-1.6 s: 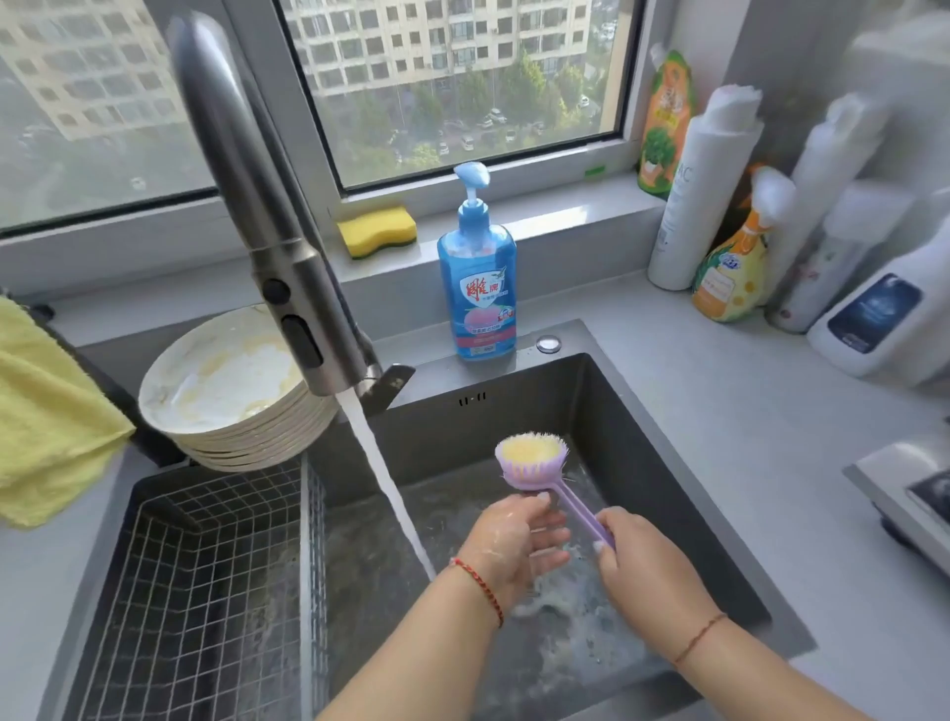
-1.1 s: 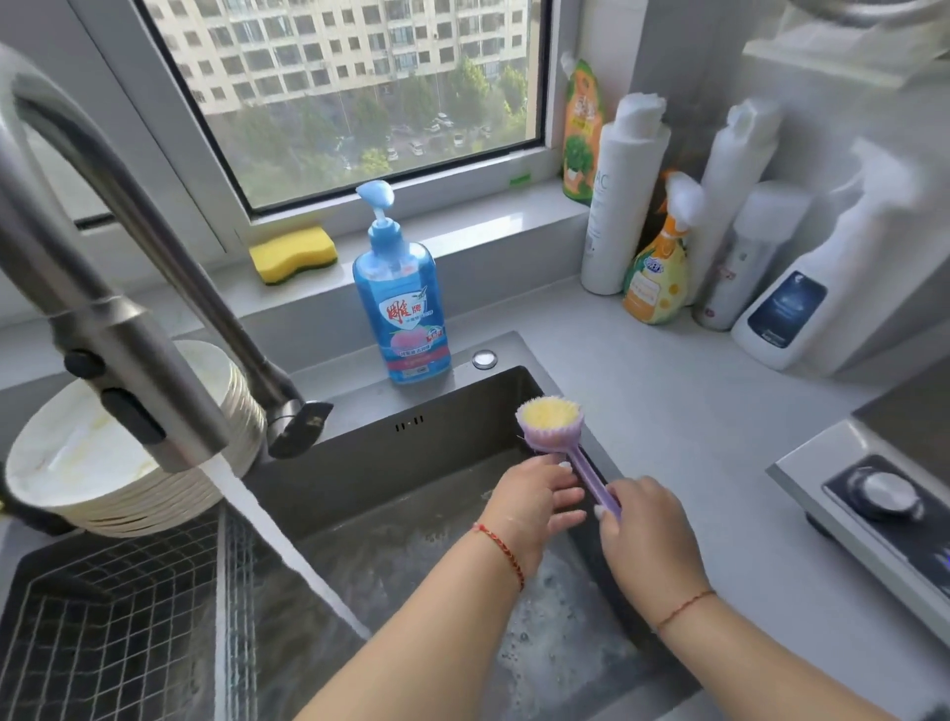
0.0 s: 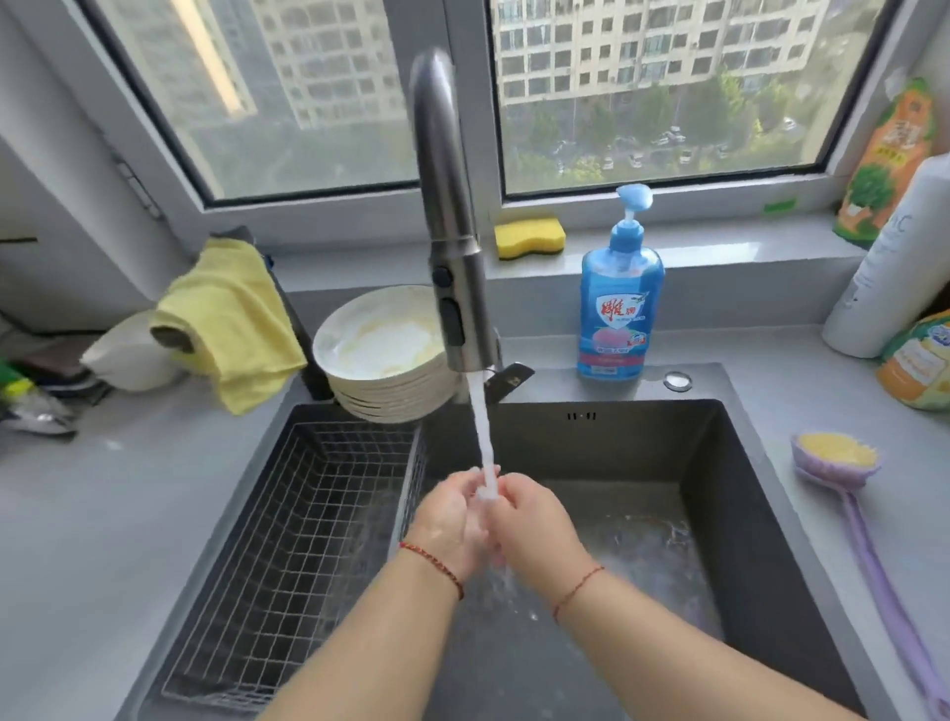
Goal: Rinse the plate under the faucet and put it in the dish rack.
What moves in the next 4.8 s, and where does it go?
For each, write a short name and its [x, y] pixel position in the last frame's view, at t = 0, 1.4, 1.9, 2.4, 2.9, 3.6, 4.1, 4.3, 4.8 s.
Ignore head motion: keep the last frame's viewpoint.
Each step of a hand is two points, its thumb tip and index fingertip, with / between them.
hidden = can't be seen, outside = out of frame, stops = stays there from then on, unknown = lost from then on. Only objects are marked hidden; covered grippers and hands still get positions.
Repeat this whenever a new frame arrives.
stack of white plates: [392, 357] [335, 352] [306, 435] [485, 540] [529, 563] [539, 577] [531, 587] [529, 596] [483, 661]
white deep plate: [386, 334] [368, 347] [369, 447] [525, 552] [541, 583] [548, 604] [548, 600] [550, 603] [545, 593]
left hand: [483, 479]/[504, 479] [323, 368]/[347, 352] [312, 477]/[352, 425] [452, 614]/[481, 517] [482, 632]/[497, 557] [487, 657]/[497, 573] [487, 595]/[473, 613] [485, 599]/[473, 617] [471, 598]/[480, 611]
right hand: [482, 493]/[473, 502] [416, 370]/[434, 359] [423, 491]/[452, 452] [606, 592]/[586, 541] [617, 621]/[583, 567] [618, 639]/[588, 585] [609, 573]/[631, 589] [612, 577]/[636, 599] [619, 571]/[628, 594]

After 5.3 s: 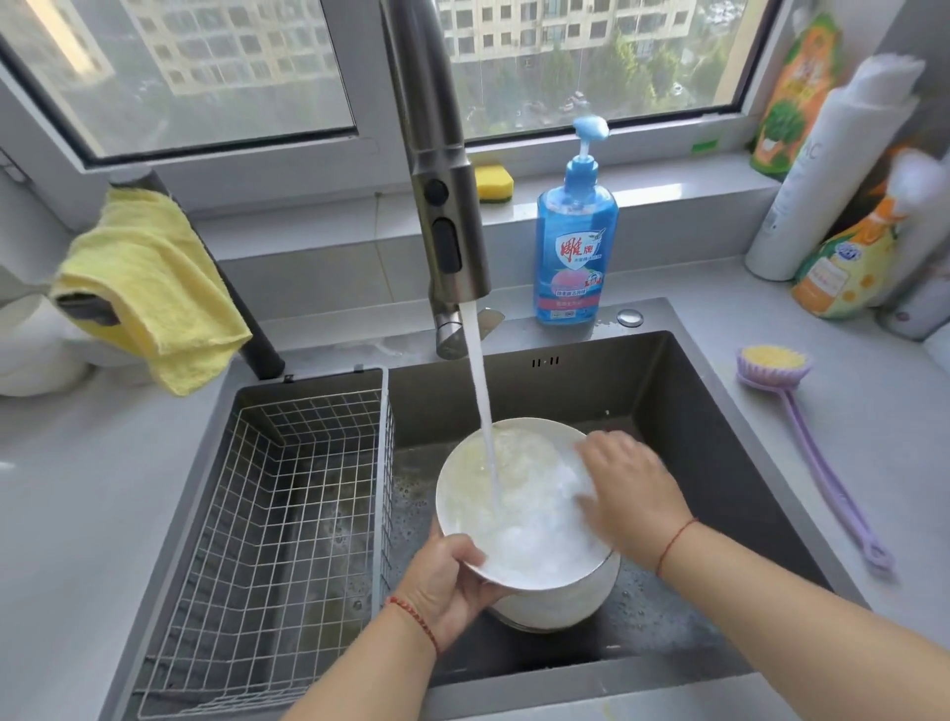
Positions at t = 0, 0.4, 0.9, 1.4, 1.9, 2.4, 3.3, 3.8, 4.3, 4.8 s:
white deep plate: [527, 502] [534, 506] [519, 500] [511, 501] [538, 510] [539, 498] [484, 472] [516, 441] [554, 489] [536, 497]
left hand: [487, 565]/[490, 500] [461, 495]/[492, 492] [450, 480]/[465, 472] [445, 481]/[457, 468] [463, 485]/[483, 474] [468, 464]/[489, 473] [427, 455]/[463, 466] [419, 447]/[470, 447] [456, 475]/[497, 477] [474, 469]/[514, 481]
right hand: [573, 487]/[576, 455] [470, 497]/[457, 476] [470, 544]/[461, 507] [503, 525]/[527, 507] [496, 478]/[498, 434] [554, 581]/[531, 547] [465, 415]/[467, 416] [563, 390]/[546, 397] [618, 457]/[581, 443] [577, 487]/[557, 483]

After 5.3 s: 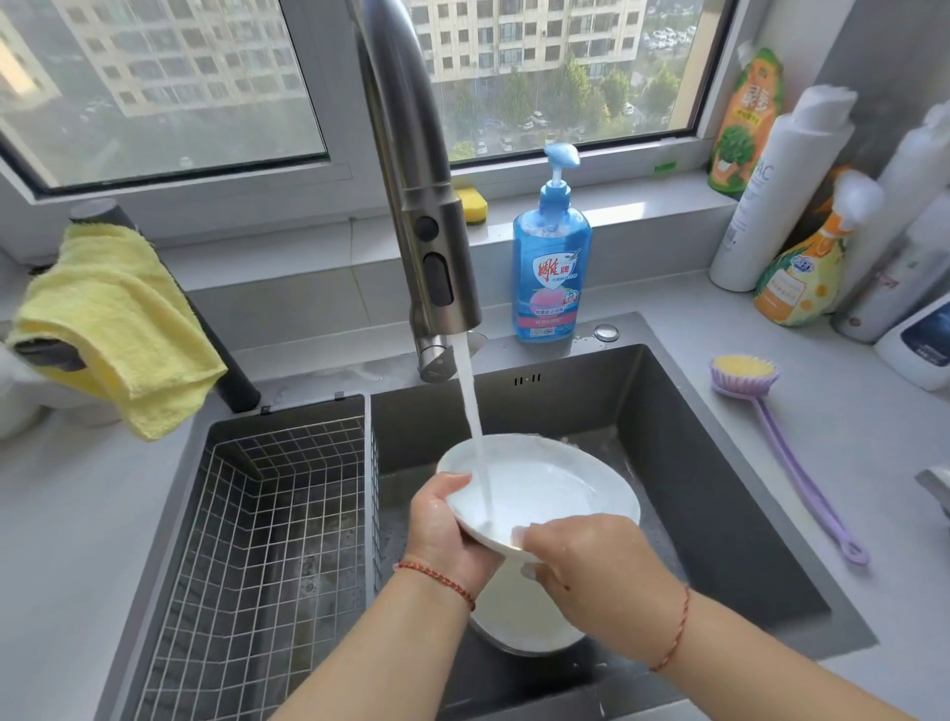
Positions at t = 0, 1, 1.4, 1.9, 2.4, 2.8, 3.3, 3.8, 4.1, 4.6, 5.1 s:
white deep plate: [537, 497] [508, 515] [491, 511] [517, 519] [505, 512] [473, 513] [422, 511] [288, 493] [216, 532] [183, 496] [193, 498]
left hand: [476, 472]/[508, 460] [435, 478]/[451, 470] [431, 493]/[446, 466] [447, 486]/[471, 468] [431, 469]/[457, 468] [425, 488]/[428, 457] [371, 425]/[395, 438] [194, 465]/[254, 411] [147, 490]/[201, 480] [113, 468]/[190, 456] [94, 473]/[176, 459]
right hand: [529, 572]/[537, 578] [422, 523]/[414, 486] [486, 532]/[503, 499] [470, 492]/[466, 447] [440, 538]/[419, 497] [506, 520]/[496, 495] [427, 590]/[409, 573] [256, 522]/[277, 541] [203, 540]/[217, 560] [160, 521]/[168, 548] [130, 534]/[140, 522]

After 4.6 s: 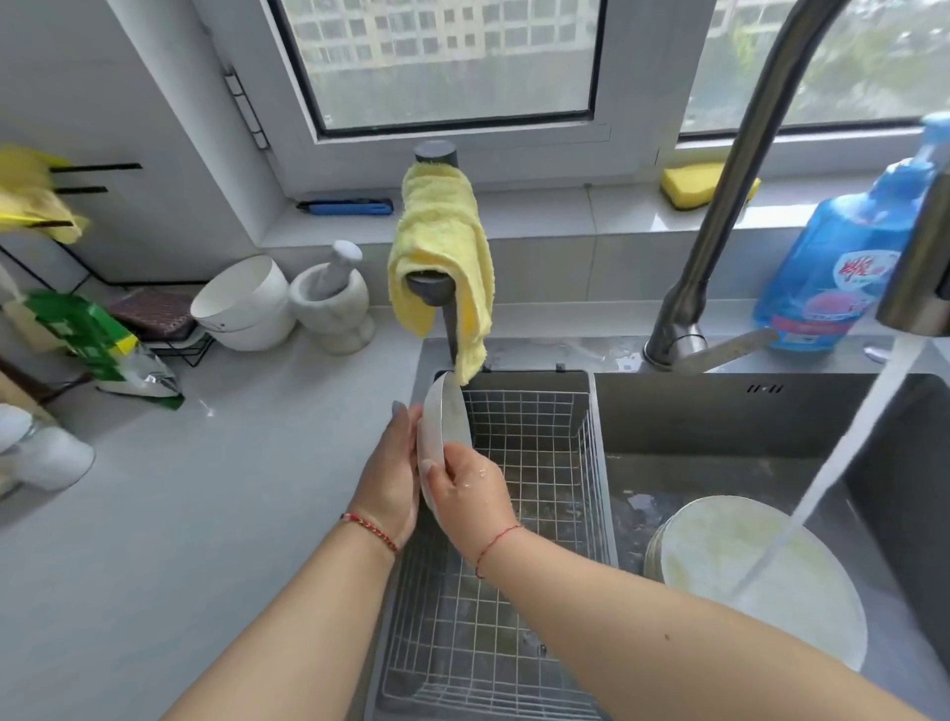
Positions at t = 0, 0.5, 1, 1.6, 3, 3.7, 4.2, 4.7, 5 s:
white deep plate: [444, 439] [446, 442] [465, 461] stops
white deep plate: [762, 583] [762, 583] [762, 583] [757, 592] [800, 530] [824, 557] [805, 556] [863, 575] [814, 559]
left hand: [403, 400]/[449, 402] [384, 401]/[433, 402] [663, 435]/[682, 430] [658, 565]/[644, 561] [734, 591]/[723, 524] [727, 512]/[734, 502] [737, 523]/[730, 496] [766, 510]/[775, 499] [731, 508]/[730, 493]
right hand: [428, 458]/[442, 486] [403, 463]/[403, 453] [628, 451]/[617, 472] [845, 579]/[854, 573] [875, 479]/[896, 519] [777, 592]/[725, 557] [807, 558]/[788, 513] [755, 538]/[726, 484] [807, 537]/[780, 512]

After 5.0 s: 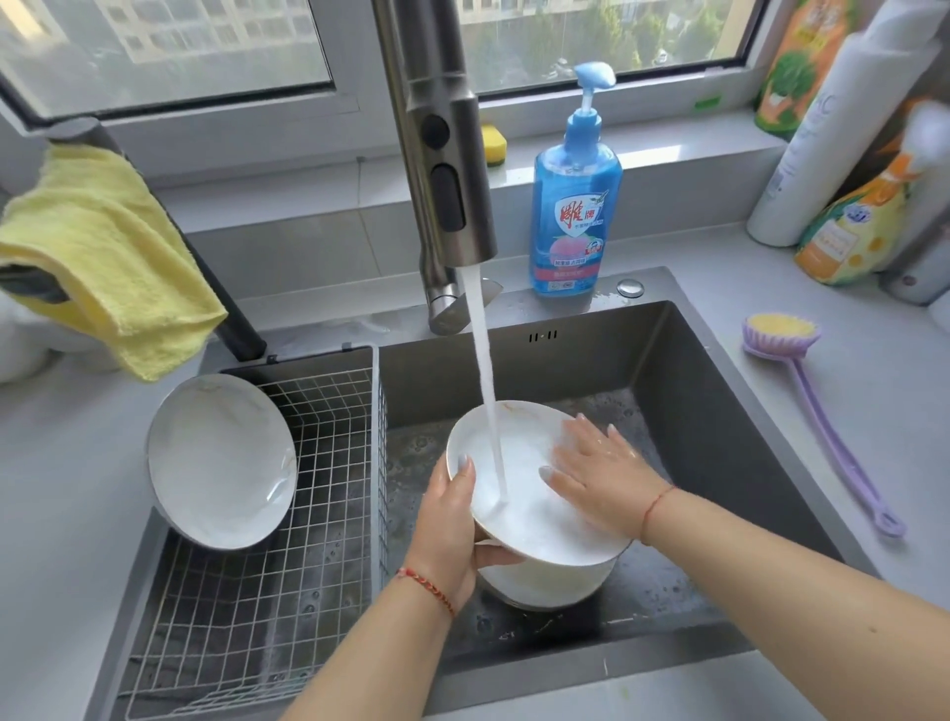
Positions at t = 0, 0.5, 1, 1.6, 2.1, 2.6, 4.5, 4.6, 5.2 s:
white deep plate: [540, 483] [532, 461] [540, 488] [504, 444] [520, 446] [546, 440] [516, 487] [513, 483] [519, 477]
left hand: [468, 453]/[478, 439] [473, 413]/[502, 432] [452, 406]/[498, 431] [436, 471]/[466, 474] [437, 460]/[461, 454] [459, 444]/[457, 451] [430, 443]/[473, 442] [424, 446]/[468, 448] [441, 418]/[487, 435]
right hand: [542, 465]/[539, 446] [557, 509]/[563, 510] [521, 470]/[552, 490] [534, 390]/[521, 399] [580, 396]/[562, 398] [548, 419]/[560, 440] unknown

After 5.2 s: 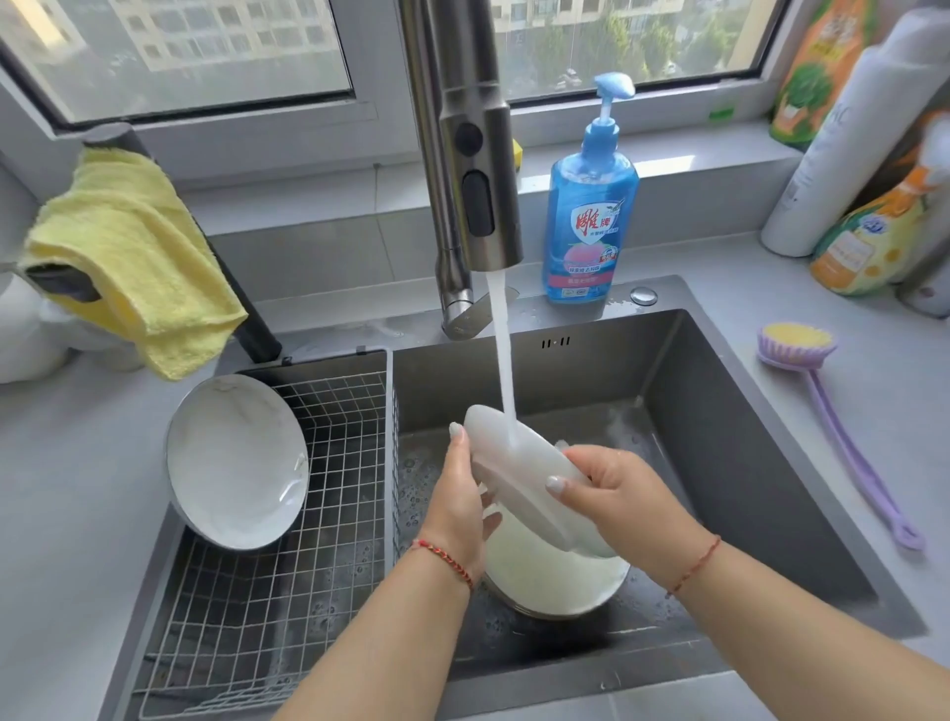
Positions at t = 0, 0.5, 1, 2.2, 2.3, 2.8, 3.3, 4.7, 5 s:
white deep plate: [537, 482] [521, 461] [540, 461] [405, 465] [367, 451] [250, 464] [219, 467] [243, 462] [243, 462]
left hand: [456, 423]/[501, 440] [455, 458]/[498, 472] [452, 469]/[460, 486] [319, 425]/[390, 416] [245, 427]/[322, 383] [91, 433]/[175, 413] [183, 474]/[170, 429] [418, 467]/[425, 456] [480, 534]/[492, 544]
right hand: [540, 477]/[530, 485] [546, 412]/[530, 416] [578, 417]/[560, 414] [382, 437]/[357, 452] [345, 410]/[329, 428] [223, 432]/[222, 459] [190, 444]/[191, 466] [447, 435]/[435, 459] [586, 479]/[589, 491]

